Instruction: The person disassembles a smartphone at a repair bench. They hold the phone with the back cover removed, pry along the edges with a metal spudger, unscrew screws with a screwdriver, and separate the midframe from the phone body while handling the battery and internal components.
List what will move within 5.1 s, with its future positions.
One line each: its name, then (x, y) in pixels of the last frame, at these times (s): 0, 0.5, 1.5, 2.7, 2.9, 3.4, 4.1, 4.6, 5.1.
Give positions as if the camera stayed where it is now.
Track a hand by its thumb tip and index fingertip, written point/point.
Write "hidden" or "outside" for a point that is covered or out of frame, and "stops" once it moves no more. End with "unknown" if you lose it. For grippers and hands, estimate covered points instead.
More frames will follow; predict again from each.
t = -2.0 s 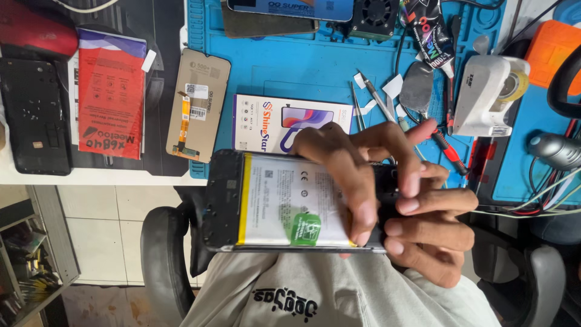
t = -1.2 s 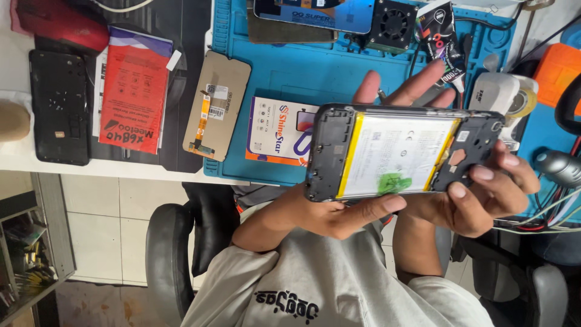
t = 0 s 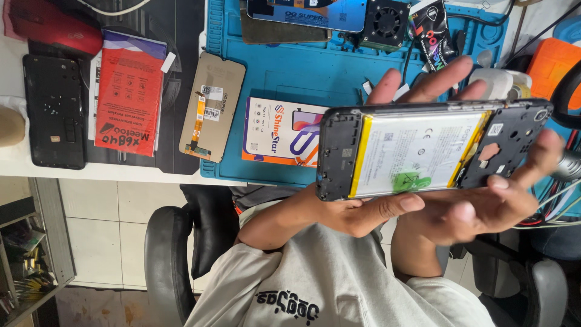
opened Realme smartphone: (431, 150) (448, 127) (353, 113) (317, 131) (313, 131) (315, 133) (312, 134) (302, 139) (305, 152)
black plastic midframe cover: (508, 144) (532, 102) (369, 65) (307, 77) (301, 78) (303, 80) (301, 83) (284, 96) (288, 114)
long metal tweezers: (376, 112) (376, 112) (376, 112) (514, 274) (499, 268) (497, 266) (495, 292) (492, 300) (501, 289)
left hand: (438, 225)/(431, 74) (394, 212)/(358, 94) (355, 148)/(357, 89) (367, 196)/(296, 97) (362, 200)/(296, 106) (367, 198)/(295, 108) (363, 202)/(295, 113) (363, 198)/(282, 112) (370, 205)/(273, 116)
right hand: (476, 177)/(497, 182) (525, 150)/(564, 115) (417, 110)/(446, 58) (451, 256)/(462, 245) (427, 246)/(443, 240) (418, 249)/(436, 232) (410, 241)/(435, 244) (402, 232)/(437, 243) (414, 232)/(445, 238)

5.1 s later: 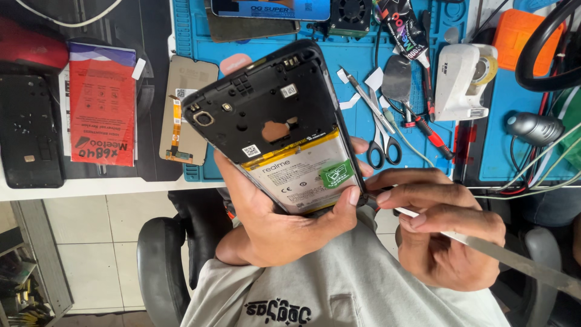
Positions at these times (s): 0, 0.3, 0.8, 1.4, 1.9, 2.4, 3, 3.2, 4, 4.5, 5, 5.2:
opened Realme smartphone: (283, 141) (284, 142) (279, 130) (285, 151) (299, 157) (297, 157) (299, 155) (309, 157) (307, 153) (310, 154) (319, 139) (320, 135)
black plastic midframe cover: (261, 104) (263, 107) (255, 91) (264, 124) (286, 135) (285, 136) (284, 131) (301, 143) (302, 140) (304, 141) (306, 120) (311, 121)
long metal tweezers: (481, 246) (482, 240) (478, 222) (486, 196) (480, 193) (473, 214) (448, 238) (471, 239) (414, 236) (443, 227) (476, 200) (393, 171)
left hand: (355, 188)/(246, 107) (355, 193)/(256, 118) (349, 179)/(240, 90) (356, 196)/(243, 102) (364, 201)/(270, 117) (358, 204)/(265, 115) (347, 201)/(264, 108) (350, 204)/(290, 112) (345, 174)/(337, 144) (344, 178)/(310, 123) (308, 160)/(254, 95) (314, 150)/(256, 109)
right hand: (401, 210)/(430, 211) (403, 202)/(425, 206) (412, 203)/(441, 195) (441, 176)/(478, 170) (427, 160)/(475, 161) (405, 182)/(459, 169) (381, 206)/(430, 200) (385, 211)/(451, 188) (368, 199)/(412, 197) (393, 192)/(423, 186) (406, 146)/(414, 133) (355, 134)/(377, 113)

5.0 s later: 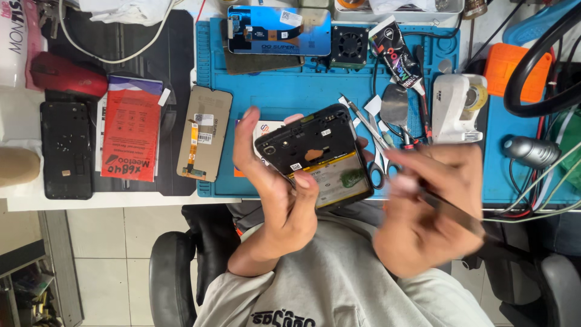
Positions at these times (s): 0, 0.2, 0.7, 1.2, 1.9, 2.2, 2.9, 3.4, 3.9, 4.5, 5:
opened Realme smartphone: (318, 159) (320, 155) (314, 154) (314, 166) (314, 165) (314, 167) (313, 167) (313, 170) (314, 170) (316, 162) (323, 161)
black plastic midframe cover: (307, 142) (312, 142) (307, 146) (300, 157) (300, 156) (299, 158) (298, 158) (299, 163) (296, 166) (305, 156) (316, 152)
long metal tweezers: (458, 215) (386, 189) (398, 161) (502, 203) (432, 206) (419, 215) (399, 232) (402, 239) (410, 242) (414, 194) (411, 178)
left hand: (307, 177)/(262, 119) (314, 169)/(263, 131) (320, 164)/(268, 138) (306, 168)/(265, 135) (304, 173)/(270, 126) (304, 173)/(269, 127) (306, 172)/(279, 122) (305, 173)/(291, 123) (306, 177)/(299, 123) (304, 174)/(295, 125) (355, 169)/(282, 114)
right hand: (397, 166)/(404, 154) (353, 155)/(371, 136) (349, 152)/(360, 145) (456, 202)/(436, 164) (411, 195)/(434, 194) (397, 204)/(424, 199) (370, 205)/(402, 218) (373, 207)/(405, 221) (379, 217)/(412, 224) (356, 152)/(385, 142) (359, 145)/(374, 131)

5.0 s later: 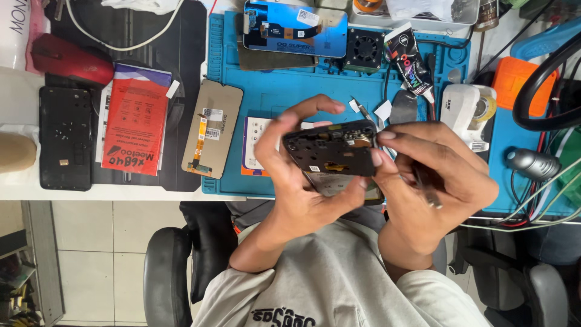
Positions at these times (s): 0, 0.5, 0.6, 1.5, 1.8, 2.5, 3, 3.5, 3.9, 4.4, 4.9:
opened Realme smartphone: (336, 163) (348, 163) (348, 174) (357, 198) (359, 198) (360, 189) (355, 179) (345, 170) (338, 166) (337, 170) (333, 168)
black plastic midframe cover: (330, 154) (316, 190) (296, 188) (327, 267) (340, 275) (367, 286) (307, 231) (286, 200) (283, 198) (284, 210) (289, 215)
long metal tweezers: (424, 184) (435, 157) (435, 136) (443, 124) (436, 121) (426, 117) (439, 126) (430, 144) (415, 146) (417, 160) (405, 176)
left hand: (366, 173)/(300, 114) (331, 178)/(334, 126) (319, 185)/(328, 124) (334, 237)/(361, 173) (345, 242)/(371, 180) (379, 211)/(388, 184) (333, 210)/(341, 151) (344, 162)/(311, 149) (348, 156)/(304, 156) (348, 166)/(303, 169) (347, 167)/(306, 172)
right hand: (372, 149)/(389, 136) (381, 137)/(394, 118) (383, 138)/(389, 119) (398, 165)/(386, 147) (396, 165)/(382, 150) (392, 159)/(374, 151) (392, 150)/(388, 134) (376, 143)/(384, 130) (364, 150)/(373, 135) (380, 150)/(379, 135) (368, 144)/(388, 136)

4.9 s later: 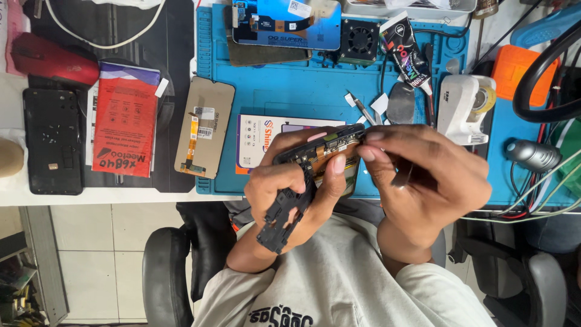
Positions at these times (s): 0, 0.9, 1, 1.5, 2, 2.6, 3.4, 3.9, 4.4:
long metal tweezers: (402, 173) (448, 205) (443, 206) (437, 209) (430, 216) (444, 216) (464, 124) (472, 142) (463, 151)
right hand: (364, 141)/(384, 131) (399, 189)/(421, 174) (397, 186)/(419, 173) (393, 184)/(415, 176) (383, 181)/(404, 180) (390, 177)/(413, 178) (408, 130)/(406, 136) (411, 137)/(411, 147) (402, 140)/(416, 145)

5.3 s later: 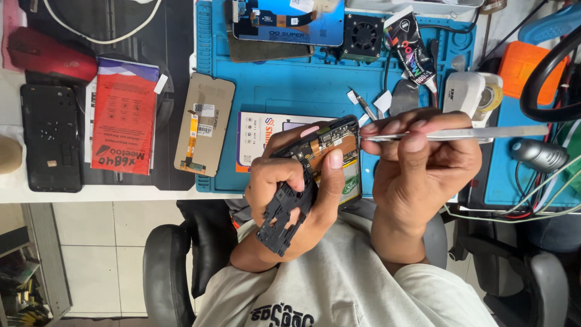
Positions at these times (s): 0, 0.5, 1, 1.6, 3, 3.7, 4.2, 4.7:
opened Realme smartphone: (327, 162) (328, 162) (329, 162) (331, 168) (329, 178) (326, 165) (322, 143) (332, 153)
black plastic midframe cover: (286, 217) (291, 217) (292, 216) (284, 209) (268, 197) (273, 192) (330, 144) (327, 123)
long metal tweezers: (454, 134) (462, 139) (461, 142) (456, 144) (458, 167) (416, 206) (387, 233) (407, 142)
left hand: (339, 158)/(297, 168) (344, 158)/(303, 170) (344, 159)/(303, 170) (338, 158)/(301, 167) (330, 157)/(291, 163) (332, 146)/(293, 153) (346, 138)/(309, 124) (281, 146)/(311, 103)
right hand: (417, 137)/(412, 136) (413, 141)/(415, 137) (409, 133)/(412, 138) (405, 133)/(409, 143) (400, 155)/(406, 159) (421, 149)/(428, 143) (359, 163)/(381, 159) (364, 128)/(374, 116)

